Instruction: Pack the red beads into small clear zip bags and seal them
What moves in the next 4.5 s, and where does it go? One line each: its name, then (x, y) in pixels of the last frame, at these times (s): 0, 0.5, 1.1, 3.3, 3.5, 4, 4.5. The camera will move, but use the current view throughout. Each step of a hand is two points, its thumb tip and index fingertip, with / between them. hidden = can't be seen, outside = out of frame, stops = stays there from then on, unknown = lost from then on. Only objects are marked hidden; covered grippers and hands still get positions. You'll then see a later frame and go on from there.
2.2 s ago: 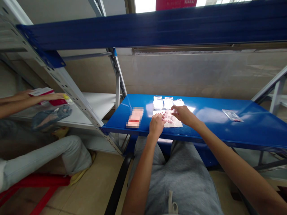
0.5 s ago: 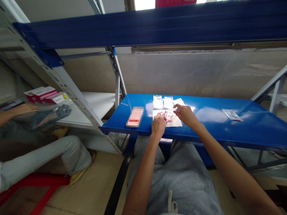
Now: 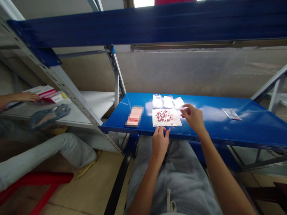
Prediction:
small clear zip bag: (178, 112) (184, 118) (188, 113) (186, 103) (180, 102) (178, 100) (178, 100)
left hand: (168, 130)/(167, 132) (166, 141)/(169, 145) (166, 113)/(168, 113) (167, 113)/(169, 113) (168, 109)/(171, 108) (178, 105)/(178, 105) (185, 106)/(189, 104)
right hand: (180, 110)/(181, 108) (188, 117)/(189, 116) (191, 119)/(199, 114) (186, 102)/(187, 101) (184, 99)/(182, 98) (180, 102)/(181, 99) (217, 111)/(219, 106)

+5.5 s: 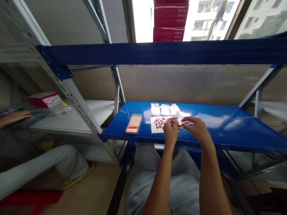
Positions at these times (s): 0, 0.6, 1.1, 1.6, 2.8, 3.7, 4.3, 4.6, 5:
small clear zip bag: (179, 118) (177, 121) (173, 123) (172, 124) (170, 122) (165, 124) (167, 121) (170, 111) (169, 110)
left hand: (176, 120)/(178, 119) (181, 124)/(182, 118) (176, 121)/(178, 117) (174, 121)/(176, 121) (167, 120)/(170, 118) (162, 120)/(162, 118) (155, 120)/(158, 118) (159, 111)/(161, 109) (165, 113)/(168, 109)
right hand: (183, 124)/(181, 122) (181, 117)/(181, 120) (175, 119)/(175, 122) (176, 120)/(175, 125) (179, 116)/(177, 116) (172, 123)/(171, 122) (176, 121)/(176, 118) (176, 112)/(177, 109) (175, 110)/(171, 109)

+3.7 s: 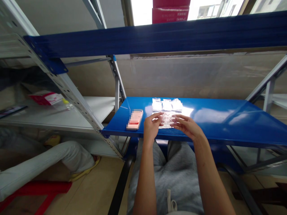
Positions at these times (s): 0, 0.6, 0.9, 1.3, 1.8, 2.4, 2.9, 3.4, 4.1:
small clear zip bag: (167, 119) (169, 116) (172, 106) (171, 106) (169, 106) (169, 106) (170, 106) (175, 104) (177, 109)
left hand: (164, 116)/(164, 114) (157, 116)/(160, 113) (160, 107)/(163, 104) (167, 108)/(170, 104) (166, 109)/(169, 105) (165, 108)/(168, 107) (164, 109)/(167, 107) (166, 110)/(166, 107) (172, 107)/(173, 105)
right hand: (174, 118)/(174, 117) (178, 116)/(179, 114) (178, 107)/(180, 104) (177, 105)/(174, 104) (174, 106)/(170, 104) (171, 108)/(171, 106) (175, 107)/(173, 105) (180, 103)/(181, 102) (182, 113)/(183, 110)

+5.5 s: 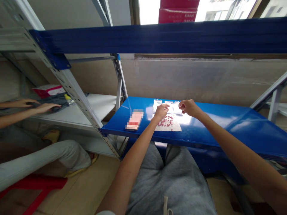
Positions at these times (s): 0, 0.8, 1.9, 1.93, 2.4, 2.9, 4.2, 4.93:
small clear zip bag: (174, 108) (172, 108) (176, 106) (178, 106) (180, 105) (178, 106) stops
left hand: (168, 109)/(171, 107) (166, 112)/(168, 113) (169, 108)/(169, 105) (169, 107)/(169, 105) (176, 103)/(176, 101) (177, 101)/(176, 98) (151, 126)/(153, 124) (151, 126)/(152, 123)
right hand: (180, 108)/(179, 110) (176, 109)/(177, 109) (182, 105)/(184, 106) (183, 105)/(185, 106) (184, 107)/(187, 106) (183, 105)/(184, 104) (195, 128)/(194, 126) (195, 128)/(194, 126)

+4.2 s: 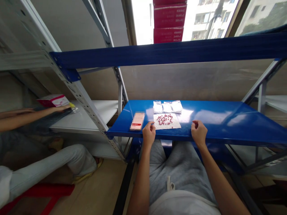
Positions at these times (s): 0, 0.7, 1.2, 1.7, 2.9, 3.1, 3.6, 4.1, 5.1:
small clear zip bag: (177, 106) (177, 106) (177, 106) (177, 106) (178, 105) (184, 102) (168, 113) (170, 119) (162, 126)
left hand: (153, 125)/(155, 123) (153, 125)/(154, 122) (155, 126)/(156, 126) outside/(168, 196) (170, 117)/(172, 116) (169, 110)/(170, 110) (174, 111)/(163, 105) (175, 122)/(170, 111) (166, 130)/(163, 121)
right hand: (193, 123)/(192, 122) (193, 123)/(192, 122) (189, 125)/(187, 126) unknown

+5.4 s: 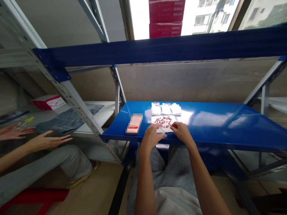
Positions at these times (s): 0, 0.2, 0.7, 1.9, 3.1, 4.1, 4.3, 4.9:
left hand: (165, 135)/(162, 125) (169, 136)/(165, 125) (168, 135)/(164, 124) (169, 135)/(165, 125) (165, 127)/(159, 122) (166, 131)/(160, 121) stops
right hand: (171, 127)/(171, 129) (170, 123)/(171, 127) (174, 121)/(172, 123) (166, 125)/(166, 128) (171, 123)/(170, 124) (170, 121)/(168, 122) (170, 124)/(168, 125) (168, 122)/(168, 124)

